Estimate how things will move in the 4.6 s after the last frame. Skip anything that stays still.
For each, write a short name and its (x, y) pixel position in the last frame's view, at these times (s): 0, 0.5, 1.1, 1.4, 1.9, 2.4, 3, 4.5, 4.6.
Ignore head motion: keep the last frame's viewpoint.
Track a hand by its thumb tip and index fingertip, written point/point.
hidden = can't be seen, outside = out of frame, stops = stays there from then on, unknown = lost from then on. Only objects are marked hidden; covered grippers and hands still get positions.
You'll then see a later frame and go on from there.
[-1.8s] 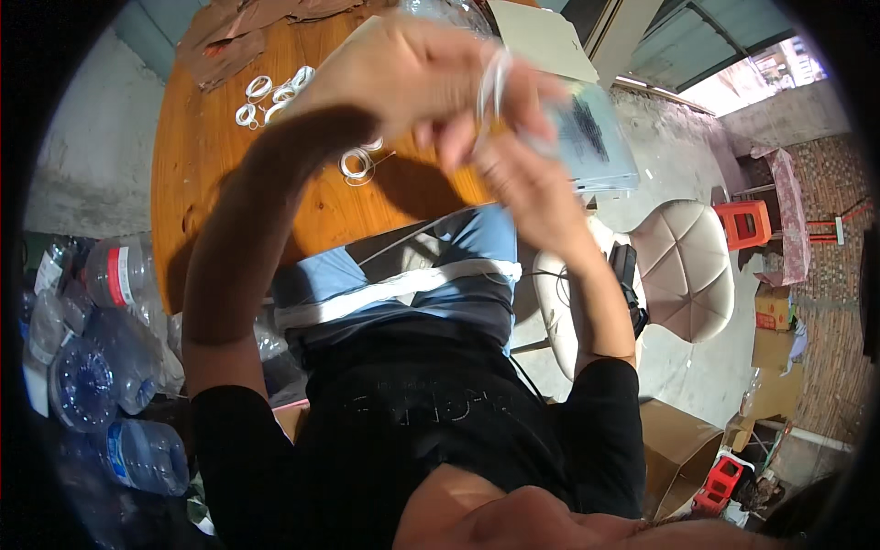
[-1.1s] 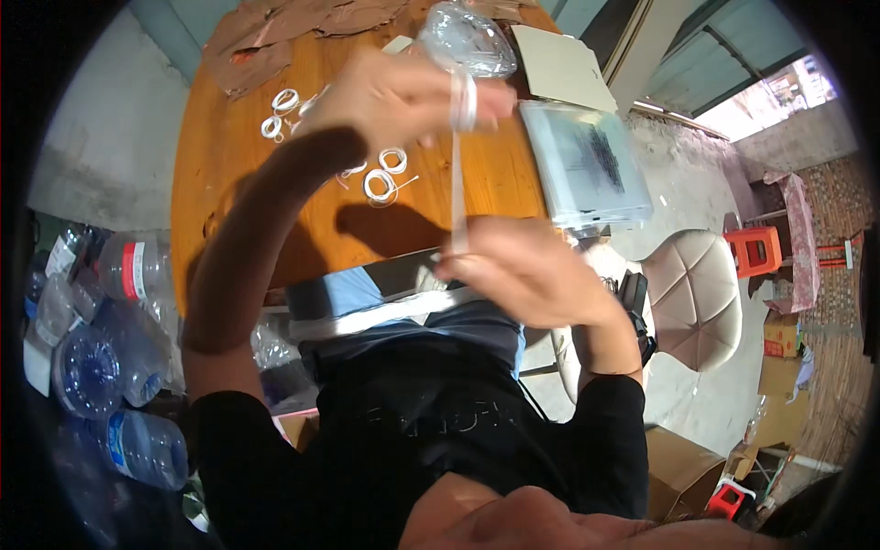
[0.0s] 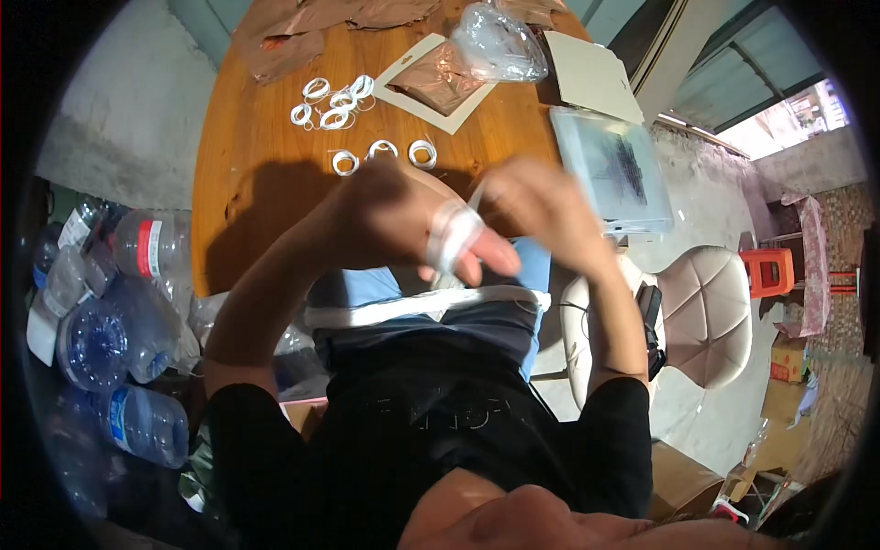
white string coil: (451, 239) (444, 297) (485, 172) (468, 176) (453, 185) stops
white string coil: hidden hidden hidden hidden hidden hidden (521, 287) (490, 247) (489, 248)
left hand: (469, 276)/(490, 261) (427, 298)/(444, 287) (469, 184)/(482, 179) (448, 190)/(451, 181) (476, 177)/(459, 163) (444, 312)/(440, 302) (513, 296)/(516, 305) (484, 261)/(486, 253) (482, 262)/(484, 254)
right hand: (499, 221)/(490, 218) (469, 290)/(465, 283) (508, 210)/(506, 213) (524, 288)/(526, 286) (524, 308)/(528, 301) (458, 294)/(459, 290) (528, 273)/(515, 266) (504, 264)/(502, 253) (503, 264)/(501, 254)

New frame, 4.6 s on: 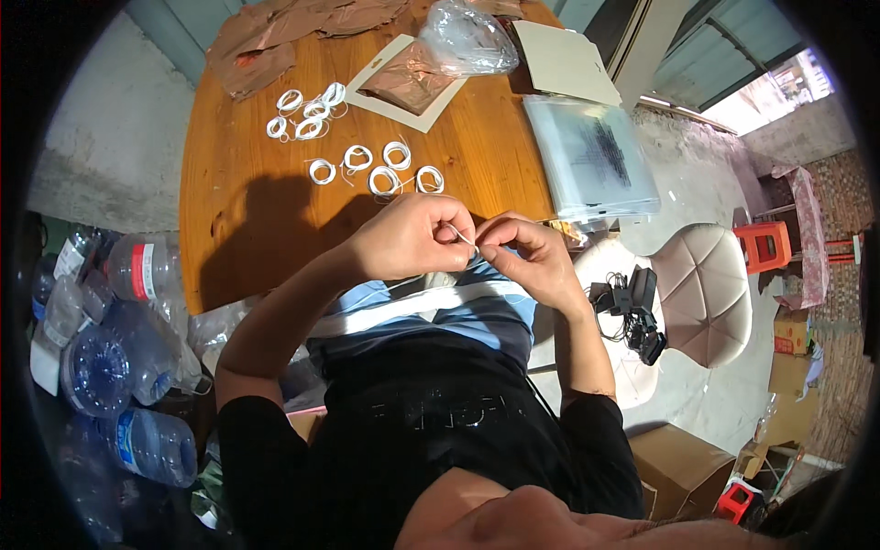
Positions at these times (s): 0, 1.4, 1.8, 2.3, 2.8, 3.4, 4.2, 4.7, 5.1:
white string coil: (467, 241) (463, 264) (464, 270) (509, 256) (398, 123) (550, 90) (430, 78) (468, 88) (324, 41)
left hand: (462, 256)/(464, 247) (451, 280)/(453, 270) (436, 298)/(439, 281) (496, 271)/(495, 273) (270, 67)/(299, 59) (603, 30)/(617, 26) outside (438, 137)/(477, 117) (368, 49)/(404, 43)
right hand: (484, 256)/(481, 246) (474, 270)/(476, 267) (499, 248)/(502, 247) (530, 235)/(527, 231) (541, 327)/(525, 319) (593, 145)/(486, 171) (460, 136)/(437, 145) (517, 68)/(489, 66) (413, 156)/(414, 163)

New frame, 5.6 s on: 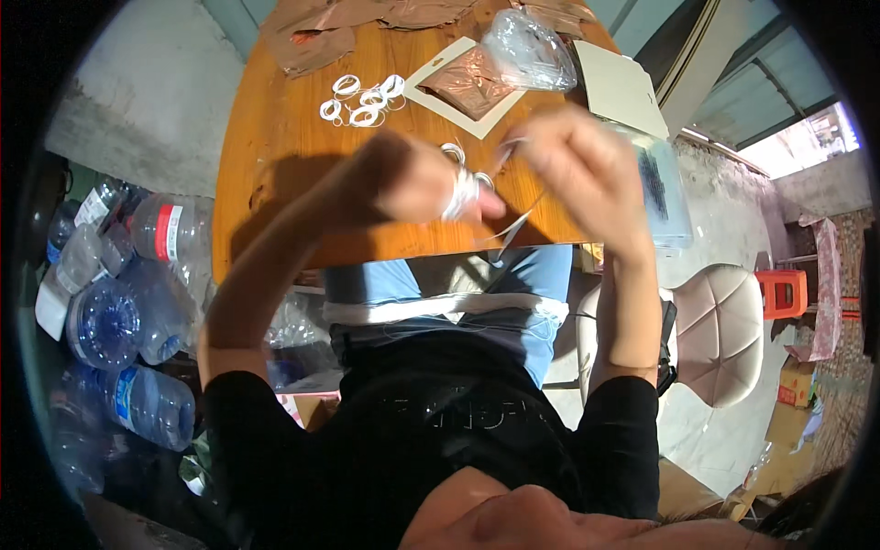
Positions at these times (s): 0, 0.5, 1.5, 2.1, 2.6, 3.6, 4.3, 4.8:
white string coil: (483, 181) (483, 181) (480, 189) (427, 167) hidden hidden hidden hidden
white string coil: (418, 153) (418, 153) (418, 153) (396, 145) (355, 135) hidden hidden hidden
white string coil: (452, 154) (452, 154) (452, 154) (417, 142) (377, 126) hidden hidden hidden
white string coil: (441, 181) (441, 181) (441, 181) (406, 173) hidden hidden hidden hidden
white string coil: (461, 194) (424, 214) (424, 200) (391, 182) (379, 175) hidden hidden hidden
white string coil: hidden hidden hidden hidden hidden hidden (489, 315) (617, 252)
left hand: (457, 192)/(473, 182) (444, 247)/(450, 237) (413, 215)/(419, 212) (391, 203)/(380, 195) (381, 193)/(365, 191) (409, 62)/(364, 20) (476, 324)/(482, 306) (615, 265)/(628, 267)
right hand: (508, 163)/(499, 156) (452, 273)/(447, 267) (481, 216)/(486, 193) (424, 183)/(428, 155) (395, 177)/(388, 158) (518, 314)/(515, 304) (500, 320)/(498, 315) (595, 243)/(554, 234)

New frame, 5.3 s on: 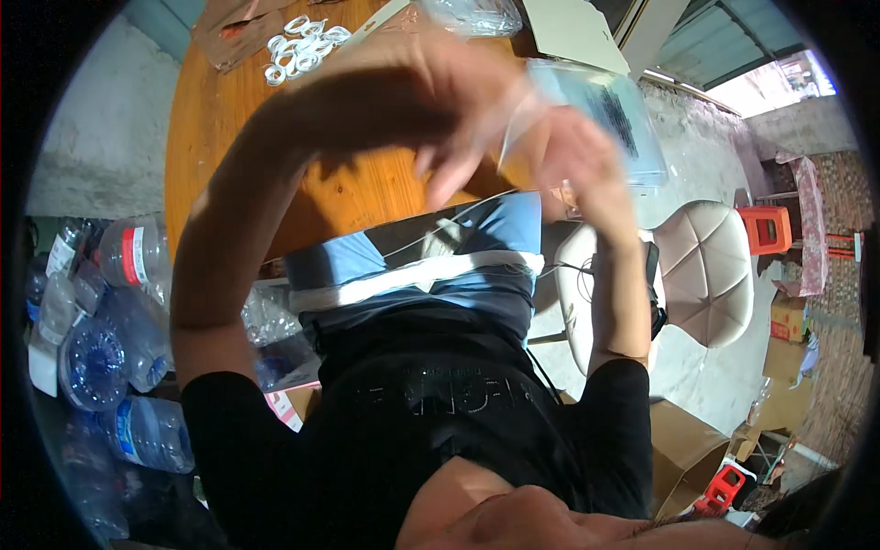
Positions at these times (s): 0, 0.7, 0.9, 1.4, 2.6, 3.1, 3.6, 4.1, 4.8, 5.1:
white string coil: (510, 124) (488, 149) (436, 25) (427, 126) (374, 240) (348, 166) (372, 139) (332, 116) (332, 105) (332, 105)
left hand: (519, 134)/(517, 156) (452, 115)/(490, 109) (451, 48)/(458, 59) (400, 167)/(439, 143) (392, 289)/(403, 260) (387, 193)/(388, 185) (372, 155)/(367, 159) (334, 130)/(326, 123) (338, 124)/(341, 90) (366, 132)/(380, 101)
right hand: (538, 155)/(521, 151) (659, 106)/(616, 93) (469, 175)/(465, 164) (514, 103)/(500, 101) (419, 227)/(406, 228) (392, 193)/(393, 188) (393, 136)/(416, 138) (453, 260)/(455, 251) (491, 254)/(490, 245) (450, 258)/(452, 253)

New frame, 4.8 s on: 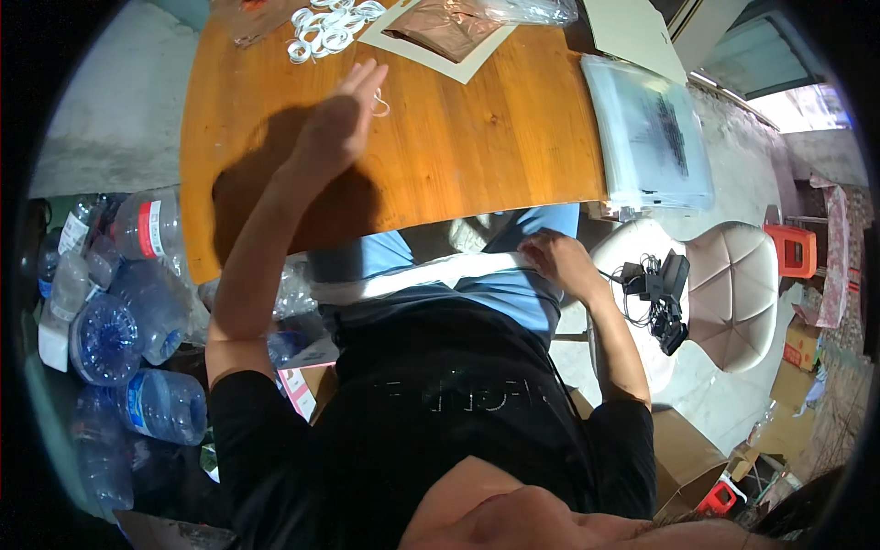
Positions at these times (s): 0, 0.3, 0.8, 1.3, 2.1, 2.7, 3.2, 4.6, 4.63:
white string coil: hidden hidden hidden (485, 263) (569, 153) (515, 56) (443, 46) (431, 201) (437, 229)
left hand: (373, 106)/(378, 70) (405, 121)/(423, 89) (450, 288)/(448, 283) (452, 273)/(450, 270) (543, 138)/(540, 131) (506, 57)/(524, 57) (500, 130)/(533, 124) (440, 223)/(440, 218) (441, 242)/(442, 236)
right hand: (525, 256)/(526, 246) (482, 253)/(484, 247) (492, 253)/(491, 245) (504, 277)/(503, 268) (655, 160)/(613, 190) (543, 210)/(517, 203) (533, 165)/(521, 155) (458, 260)/(455, 261) (468, 242)/(463, 243)

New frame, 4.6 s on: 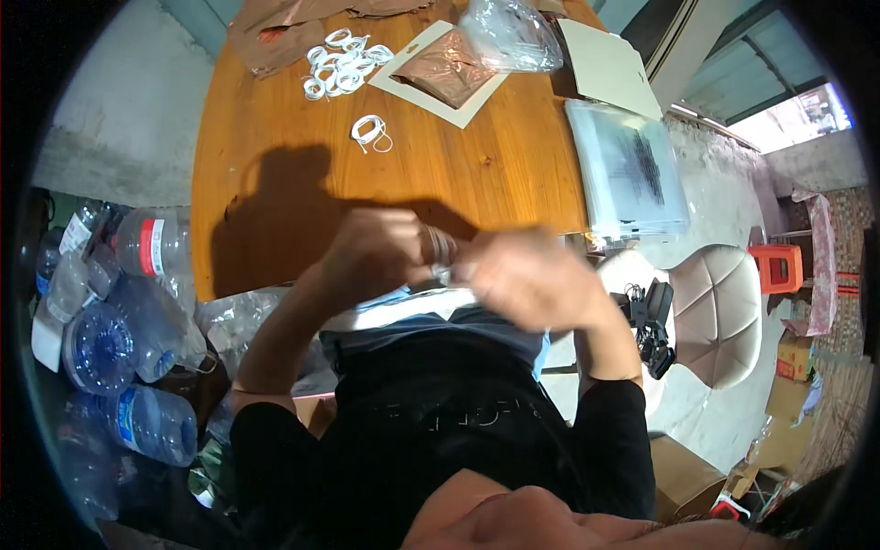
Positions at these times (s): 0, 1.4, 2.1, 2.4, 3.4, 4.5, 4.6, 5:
white string coil: (440, 253) (364, 157) (362, 166) (362, 166) hidden hidden hidden hidden
white string coil: hidden hidden (466, 316) (500, 313) (505, 112) (497, 165) (513, 239) (438, 164)
left hand: (440, 268)/(442, 263) (360, 173)/(344, 171) (416, 225)/(416, 210) (495, 333)/(481, 330) (519, 118)/(539, 129) (491, 198)/(510, 179) (482, 216)/(505, 200) (470, 219)/(493, 206)
right hand: (467, 264)/(463, 266) (473, 299)/(470, 290) (473, 318)/(472, 311) (509, 322)/(511, 309) (529, 192)/(526, 181) (532, 254)/(519, 233) (588, 169)/(571, 150) (501, 215)/(494, 218)

